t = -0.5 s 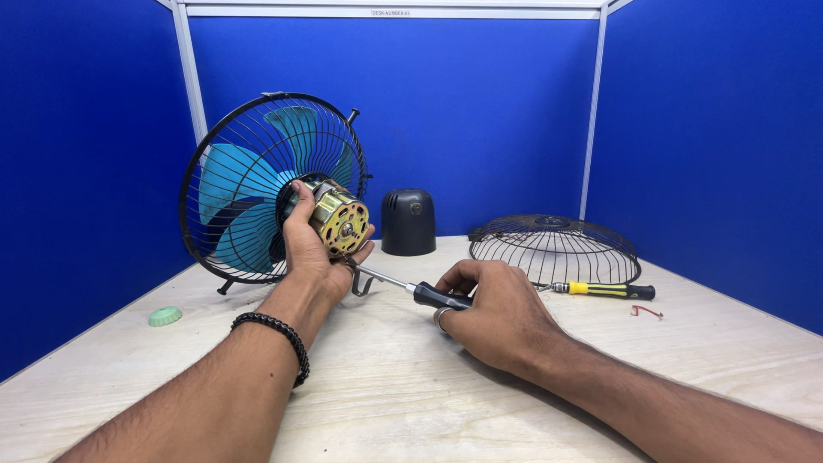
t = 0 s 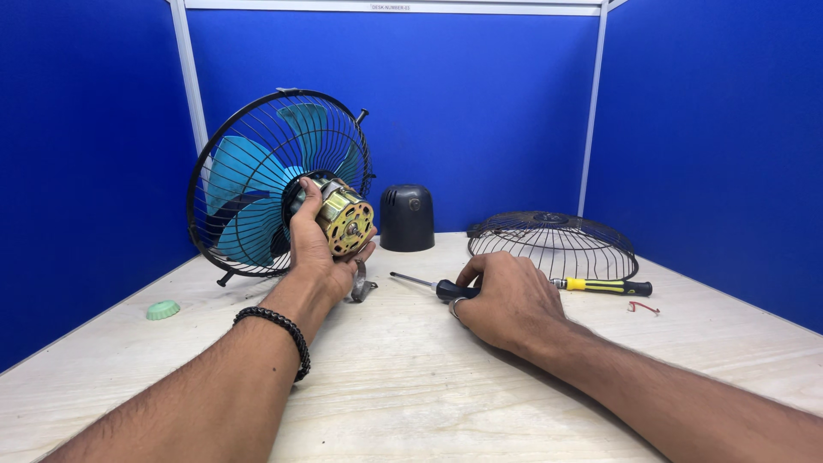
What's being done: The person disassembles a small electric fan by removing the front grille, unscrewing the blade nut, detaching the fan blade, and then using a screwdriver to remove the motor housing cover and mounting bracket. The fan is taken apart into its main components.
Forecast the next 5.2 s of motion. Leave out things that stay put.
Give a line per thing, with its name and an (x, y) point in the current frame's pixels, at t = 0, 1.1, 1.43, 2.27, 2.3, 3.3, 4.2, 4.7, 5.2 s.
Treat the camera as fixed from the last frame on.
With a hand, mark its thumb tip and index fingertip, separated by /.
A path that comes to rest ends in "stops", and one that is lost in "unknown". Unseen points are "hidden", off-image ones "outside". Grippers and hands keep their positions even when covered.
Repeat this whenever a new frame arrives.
bent metal mounting bracket: (360, 282) (363, 288) (374, 269) (382, 287) (382, 287) (382, 301) (376, 292) (376, 291) (410, 283)
right hand: (466, 311)/(466, 292) (365, 279)/(359, 266) (385, 244)/(384, 244) (396, 271)/(407, 275) (398, 270)/(408, 274) (412, 302)/(395, 292) (410, 300)/(405, 298) (412, 298)/(409, 299) (444, 280)/(440, 281)

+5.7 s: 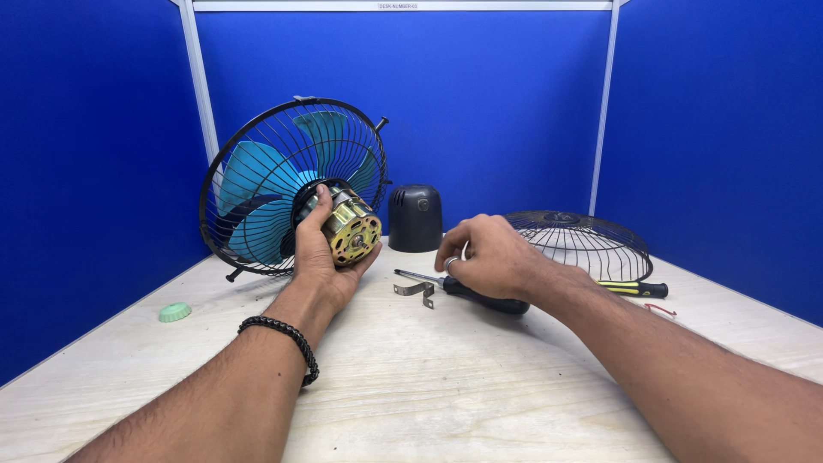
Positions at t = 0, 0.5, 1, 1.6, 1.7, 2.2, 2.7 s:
fan head with blue blades, rear grille and motor: (305, 199) (302, 197) (308, 196) (303, 206) (305, 206) (318, 203) (356, 211)
left hand: (321, 188)/(351, 205) (325, 184)/(347, 203) (335, 194)/(345, 202) (321, 202)/(339, 211) (323, 203)/(340, 212) (345, 207)/(343, 215) (372, 235)/(331, 213)
right hand: (467, 266)/(444, 269) (524, 271)/(515, 271) (465, 269)/(479, 266) (474, 293)/(469, 285) (474, 293)/(469, 285) (464, 283)/(472, 282) (469, 283)/(472, 277)

